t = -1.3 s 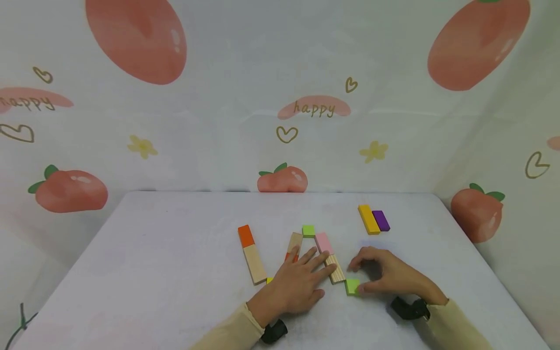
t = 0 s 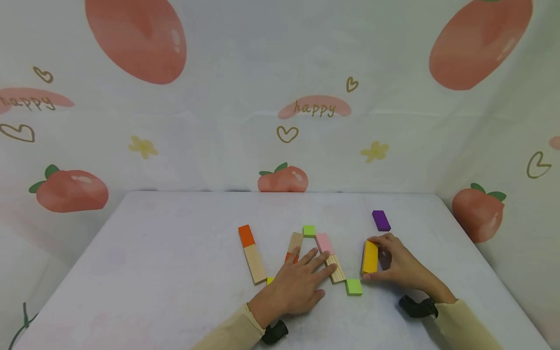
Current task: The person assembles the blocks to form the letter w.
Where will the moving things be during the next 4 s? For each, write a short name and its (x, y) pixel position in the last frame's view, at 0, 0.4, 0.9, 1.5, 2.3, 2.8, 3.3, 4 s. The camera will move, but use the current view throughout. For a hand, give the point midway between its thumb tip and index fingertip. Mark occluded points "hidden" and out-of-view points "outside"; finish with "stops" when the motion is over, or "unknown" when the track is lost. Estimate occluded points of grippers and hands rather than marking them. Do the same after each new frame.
purple block: (382, 221) (382, 221) (382, 221) (382, 221) (382, 221) (381, 221) (377, 237) (371, 236)
right hand: (363, 261) (362, 262) (362, 263) (361, 261) (363, 256) (378, 223) (373, 231) (367, 233)

